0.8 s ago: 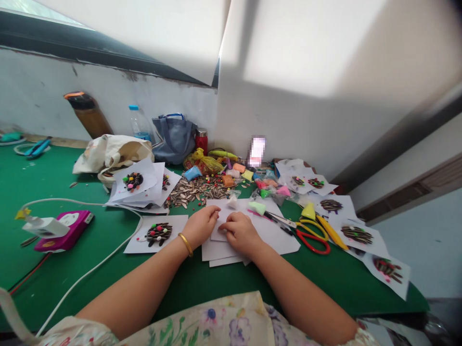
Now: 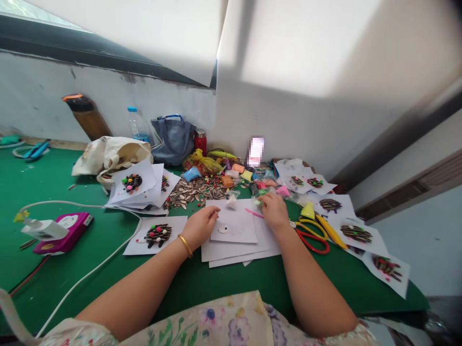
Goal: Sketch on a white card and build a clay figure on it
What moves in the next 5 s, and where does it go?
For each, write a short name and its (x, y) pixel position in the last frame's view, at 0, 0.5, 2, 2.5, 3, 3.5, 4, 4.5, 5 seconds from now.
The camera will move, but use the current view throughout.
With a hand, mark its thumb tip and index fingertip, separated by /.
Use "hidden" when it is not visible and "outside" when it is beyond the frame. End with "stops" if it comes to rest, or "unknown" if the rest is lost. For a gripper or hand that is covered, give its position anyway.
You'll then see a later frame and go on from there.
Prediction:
pink pen: (254, 213) (254, 213) (254, 213) (251, 209) (251, 208) (238, 223) (240, 232) (238, 242) (237, 244)
left hand: (217, 214)/(220, 211) (216, 213)/(220, 211) (219, 224)/(228, 219) (216, 227)/(230, 224) (222, 227)/(228, 221) stops
right hand: (266, 204)/(258, 201) (275, 200)/(270, 191) (256, 212)/(256, 213) (257, 212)/(256, 213) (257, 211)/(253, 211) (240, 238)/(238, 214) (243, 231)/(242, 235) (237, 239)/(236, 241) (236, 240)/(235, 242)

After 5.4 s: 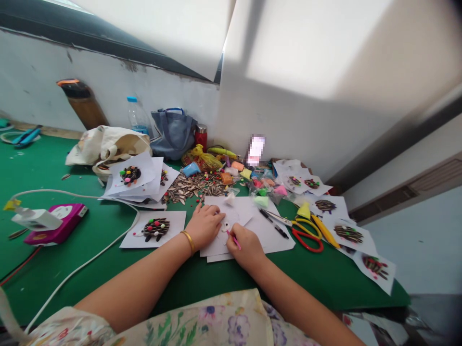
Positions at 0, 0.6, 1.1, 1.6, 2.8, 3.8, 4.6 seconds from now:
small white card with sketch: (232, 219) (232, 219) (232, 219) (232, 219) (233, 222) (243, 222) (238, 227)
pink pen: (235, 239) (235, 239) (234, 239) (234, 240) (255, 217) hidden (260, 208)
left hand: (221, 223)/(226, 217) (221, 223)/(226, 217) (221, 223)/(226, 217) (221, 223)/(226, 217) (220, 221)/(228, 220) (224, 243)/(235, 219) (230, 243)/(236, 216)
right hand: (234, 237)/(231, 238) (235, 236)/(232, 238) (235, 236)/(232, 239) (234, 237)/(231, 240) (252, 215)/(249, 212) (241, 202)/(243, 197) (256, 184)/(258, 187)

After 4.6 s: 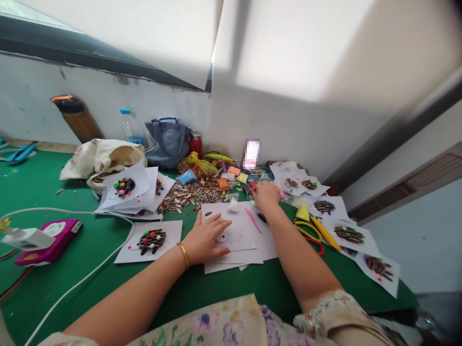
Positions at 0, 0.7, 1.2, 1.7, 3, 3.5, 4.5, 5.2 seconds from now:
small clear bag of dark clay: (254, 189) (226, 215) (227, 219) (263, 182) hidden hidden hidden hidden
left hand: (228, 252)/(233, 223) (223, 225)/(226, 214) (221, 219)/(222, 212) (218, 217)/(220, 209) (226, 225)/(224, 219) (224, 224)/(222, 221) (223, 231)/(225, 221) (225, 226)/(220, 224)
right hand: (253, 189)/(255, 192) (229, 217)/(230, 221) (228, 221)/(224, 215) (267, 184)/(264, 177) (223, 225)/(223, 223) (228, 223)/(225, 226) stops

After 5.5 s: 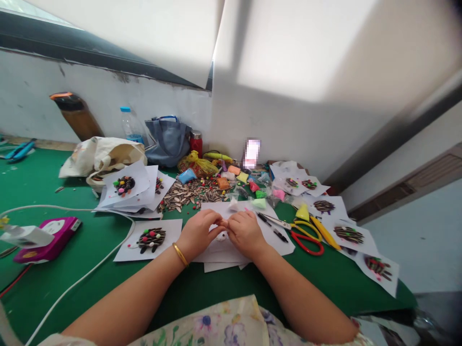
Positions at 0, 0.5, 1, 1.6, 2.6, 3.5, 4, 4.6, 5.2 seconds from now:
bag of peach clay: (224, 223) (225, 223) (227, 221) (233, 218) (225, 226) (229, 221) stops
left hand: (223, 227)/(221, 225) (223, 225)/(225, 222) (222, 222)/(220, 224) (218, 212)/(218, 207) (224, 226)/(224, 226) (223, 223)/(225, 221) (223, 224)/(229, 221) (222, 219)/(220, 219) (219, 218)/(221, 218)
right hand: (226, 226)/(227, 228) (226, 225)/(228, 228) (229, 222)/(230, 224) (233, 218)/(235, 221) (223, 227)/(226, 230) (224, 224)/(223, 223) (225, 224)/(223, 220) (228, 223)/(230, 230) (225, 222)/(229, 230)

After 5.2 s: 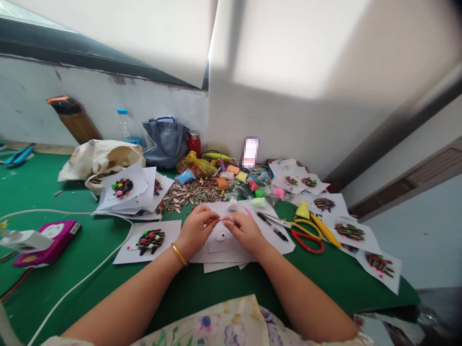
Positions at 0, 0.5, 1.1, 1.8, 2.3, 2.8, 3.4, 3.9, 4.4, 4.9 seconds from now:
bag of peach clay: (227, 220) (231, 215) (269, 198) (271, 204) stops
small lump of peach clay: (218, 219) (206, 209) (215, 212) (218, 213) (231, 204) hidden hidden hidden hidden hidden
left hand: (218, 218)/(220, 218) (206, 206)/(205, 202) (212, 208)/(214, 208) (218, 214)/(218, 212) (212, 210)/(214, 204) (186, 203)/(205, 195) (189, 202)/(210, 194) (189, 201)/(208, 194) (193, 204)/(215, 199) (194, 203)/(219, 203)
right hand: (224, 222)/(228, 230) (229, 219)/(226, 219) (271, 202)/(267, 191) (221, 219)/(219, 215) (229, 208)/(224, 206) (180, 276)/(181, 225) unknown

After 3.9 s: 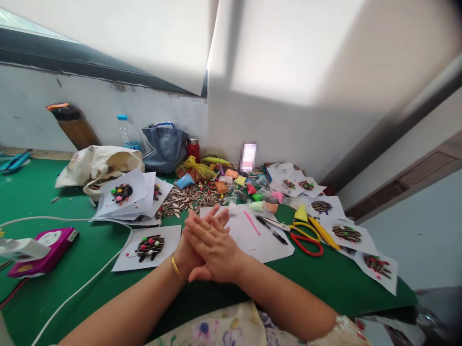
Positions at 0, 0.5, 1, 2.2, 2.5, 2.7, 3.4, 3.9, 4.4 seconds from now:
left hand: (189, 206)/(208, 198) (193, 209)/(215, 203) (194, 208)/(219, 207) (223, 228)/(223, 227) (222, 228)/(220, 226) (223, 231)/(221, 219) (225, 230)/(225, 221) (225, 230)/(225, 216) (225, 229)/(225, 221)
right hand: (187, 280)/(186, 230) (191, 279)/(190, 231) (195, 271)/(194, 229) (215, 237)/(217, 216) (216, 234)/(214, 221) (219, 231)/(215, 228) (220, 231)/(218, 230) stops

